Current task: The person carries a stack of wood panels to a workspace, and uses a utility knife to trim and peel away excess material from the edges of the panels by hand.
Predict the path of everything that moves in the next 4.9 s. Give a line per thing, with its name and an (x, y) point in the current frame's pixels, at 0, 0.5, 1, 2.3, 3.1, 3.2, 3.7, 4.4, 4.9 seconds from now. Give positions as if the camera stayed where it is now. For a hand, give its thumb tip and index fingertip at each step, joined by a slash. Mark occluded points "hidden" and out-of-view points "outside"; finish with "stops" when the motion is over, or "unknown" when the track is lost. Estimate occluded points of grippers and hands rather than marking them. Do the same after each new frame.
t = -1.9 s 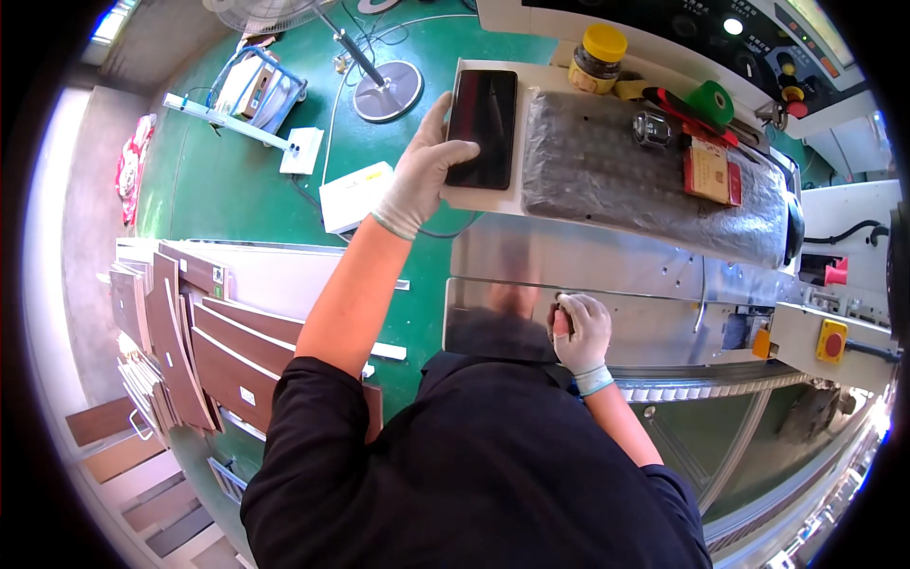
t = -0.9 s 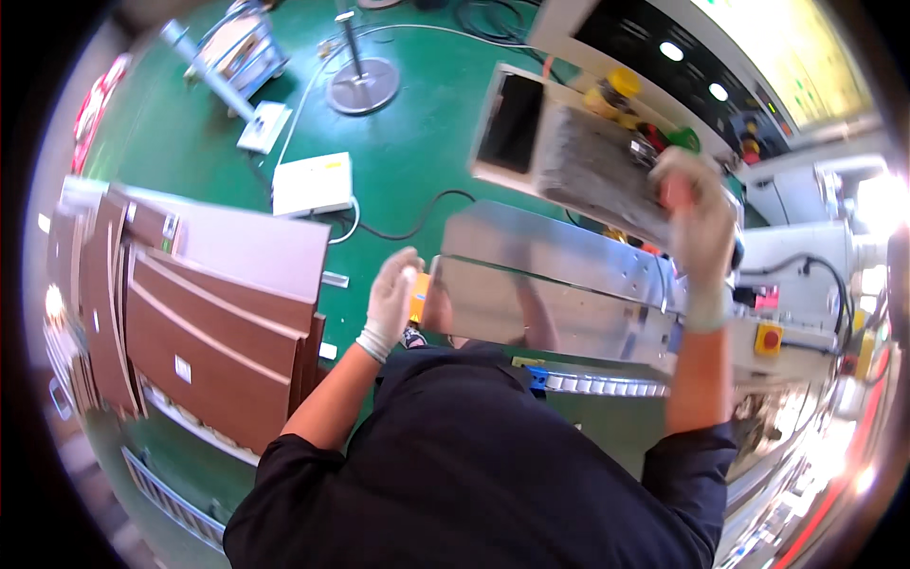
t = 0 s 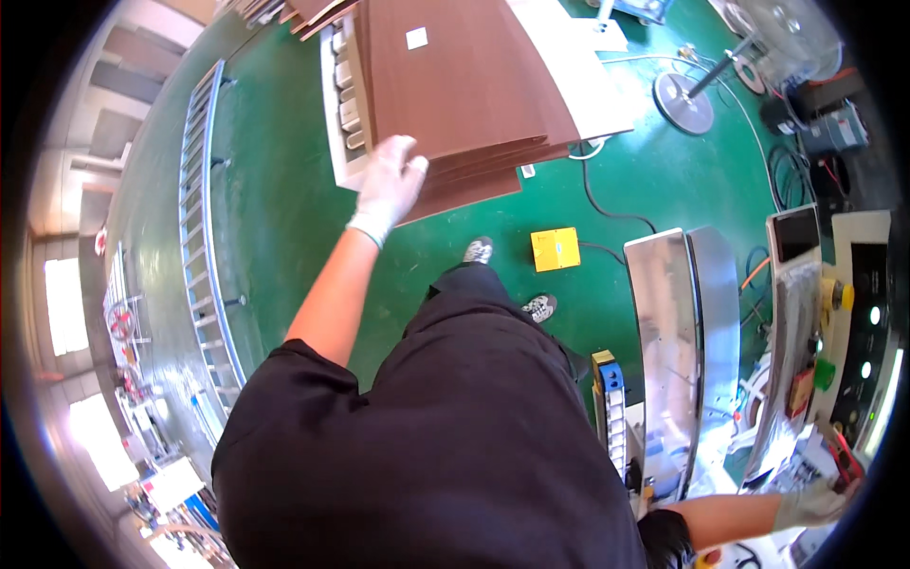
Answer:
red utility knife: (701, 254) (574, 188) (487, 132) (540, 279) (533, 281) (535, 287) (524, 267) (514, 254) (519, 253)
narrow brown wood panel: (448, 71) (436, 72) (425, 74) (500, 152) (497, 164) (496, 165) (490, 124) (484, 117) (489, 108)
left hand: (422, 160)/(410, 143) (425, 92)/(399, 71) (399, 103)/(389, 76) (553, 110)/(553, 91) (604, 126)/(598, 119) (606, 130)/(602, 121) (606, 110)/(604, 106) (605, 109)/(604, 101) (610, 113)/(608, 99)

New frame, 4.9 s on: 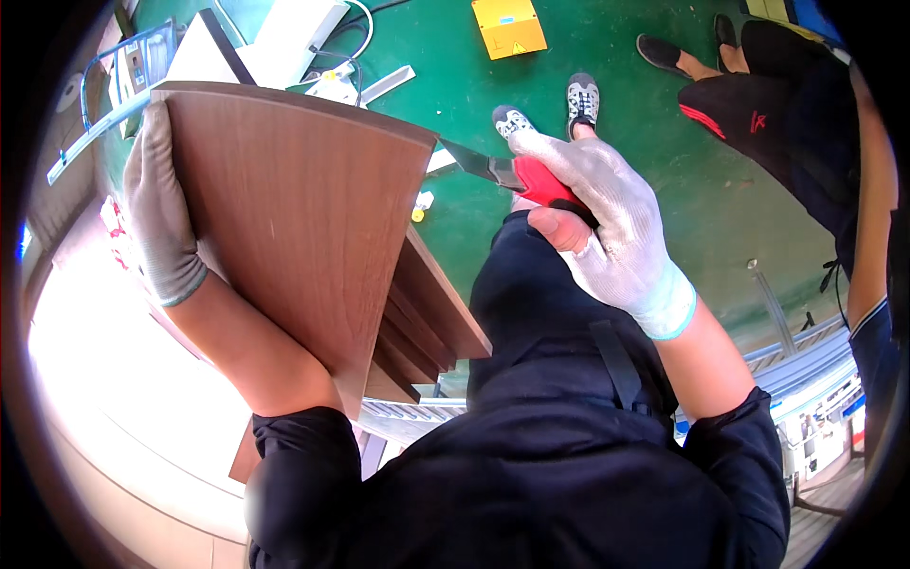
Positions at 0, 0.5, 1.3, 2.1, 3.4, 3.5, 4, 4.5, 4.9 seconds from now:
red utility knife: (529, 178) (533, 192) (538, 188) (537, 191) (560, 145) (557, 167) (529, 151) (524, 132) (637, 175)
narrow brown wood panel: (291, 220) (297, 219) (304, 212) (314, 211) (324, 215) (322, 208) (316, 226) (319, 226) (331, 223)
left hand: (152, 111)/(161, 104) (150, 113)/(162, 100) (152, 115)/(163, 98) (154, 113)/(175, 98) (171, 105)/(191, 105) (172, 103)/(191, 110) (165, 122)/(175, 116) (172, 110)/(193, 120) (199, 104)/(218, 103)
right hand: (524, 217)/(524, 141) (537, 236)/(533, 153) (535, 234)/(531, 151) (539, 230)/(532, 149) (590, 179)/(559, 93) (577, 198)/(551, 117) (550, 162)/(517, 99) (532, 149)/(495, 86) (617, 195)/(612, 124)

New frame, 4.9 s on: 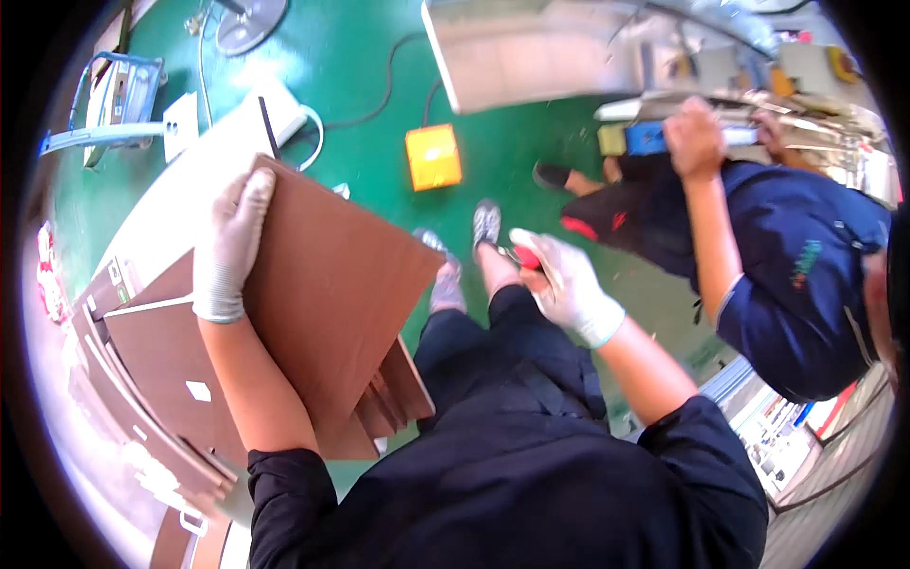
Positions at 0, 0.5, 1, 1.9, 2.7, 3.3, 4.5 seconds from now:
red utility knife: (526, 257) outside outside stops
narrow brown wood panel: (334, 292) (334, 276) (339, 302) (378, 320) (414, 313) (418, 317) (430, 325)
left hand: (264, 174)/(259, 178) (275, 169)/(261, 174) (279, 181)/(274, 200) (371, 189)/(347, 205) (411, 191)/(387, 207) (432, 189)/(398, 216) (442, 184)/(423, 199)
right hand: (517, 275)/(513, 235) (545, 11)/outside (477, 128)/(462, 96) (531, 287)/(541, 272) (528, 310)/(545, 322) (527, 297)/(555, 317) (800, 158)/(791, 190)

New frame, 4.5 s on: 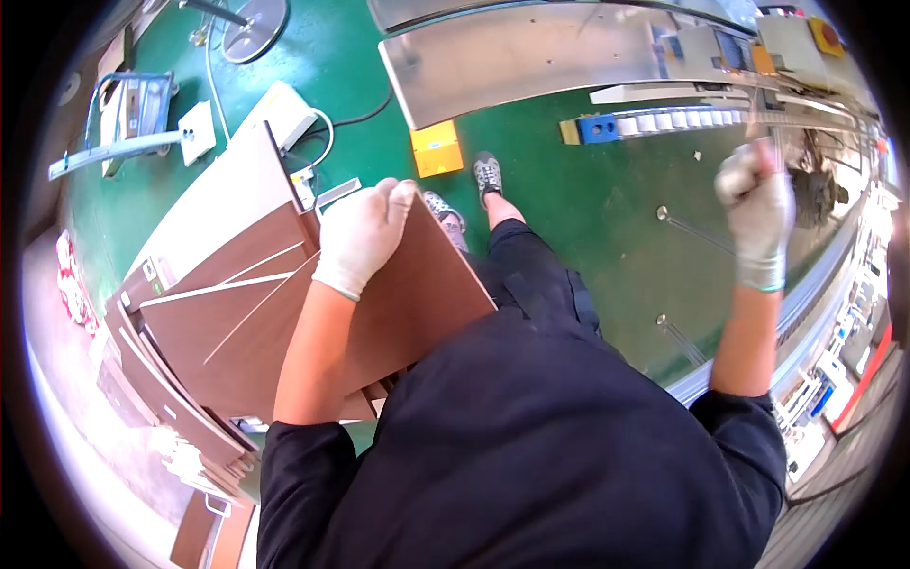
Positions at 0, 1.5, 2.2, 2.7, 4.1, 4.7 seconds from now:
narrow brown wood panel: (405, 299) (313, 372) (308, 326) (636, 144) (707, 65) (692, 62)
left hand: (410, 187)/(400, 199) (282, 308)/(249, 309) (238, 388)/(242, 382) (293, 221)/(295, 204) (488, 174)/(459, 116) (639, 141)/(628, 88)
right hand: (759, 144)/(749, 176) (469, 268)/(453, 259) (501, 237)/(492, 203) (708, 144)/(699, 130) (666, 98)/(674, 86) (737, 98)/(742, 89)

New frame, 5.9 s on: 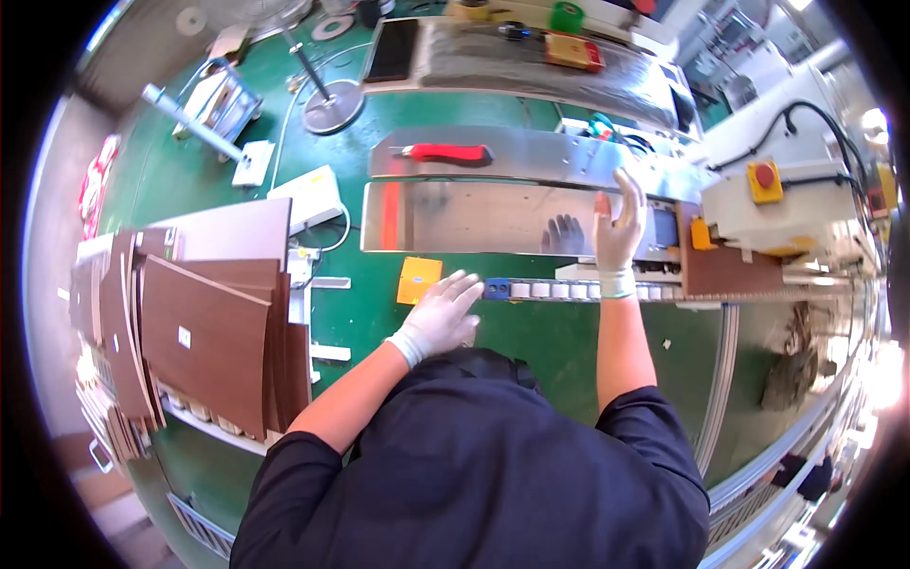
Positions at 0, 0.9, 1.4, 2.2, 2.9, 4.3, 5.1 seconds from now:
red utility knife: (445, 152) (391, 265) (297, 290) (324, 301) (350, 290) (372, 337) (367, 337)
wide brown wood panel: (206, 341) (201, 349) (183, 352) (220, 341) (272, 316) hidden hidden
left hand: (471, 319)/(476, 284) (276, 409)/(254, 373) (293, 389)/(266, 361) (189, 402)/(184, 398) (223, 246)/(215, 232) unknown
right hand: (606, 196)/(614, 177) (396, 265)/(394, 258) (298, 306)/(305, 302) (318, 321)/(326, 310) (342, 304)/(335, 297) (369, 345)/(375, 323) (357, 346)/(372, 330)

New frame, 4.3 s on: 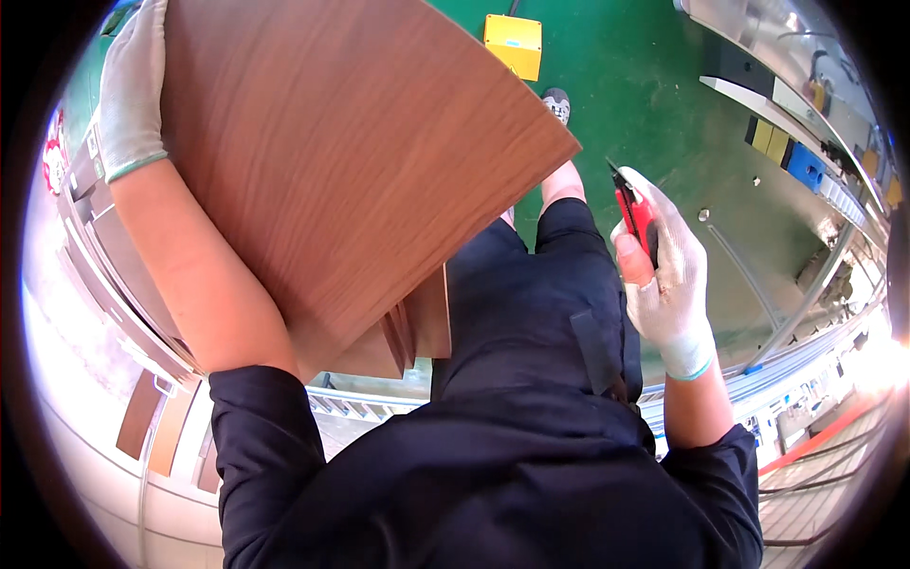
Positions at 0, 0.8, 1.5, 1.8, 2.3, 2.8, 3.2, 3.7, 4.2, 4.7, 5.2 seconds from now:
red utility knife: (633, 216) (615, 211) (616, 209) (606, 193) (596, 178) (608, 150) (792, 69) (812, 38) stops
wide brown wood panel: hidden hidden hidden hidden (322, 154) (307, 152) (328, 149) (360, 206) (390, 252) (426, 255) (480, 281)
right hand: (622, 231)/(629, 176) (595, 235)/(619, 190) (597, 223)/(617, 183) (585, 201)/(608, 162) (593, 198)/(609, 147) (642, 176)/(650, 134) (815, 114)/(824, 65) (583, 224)/(588, 255) (562, 256)/(573, 294) (581, 281)/(587, 306) (689, 276)/(696, 306)

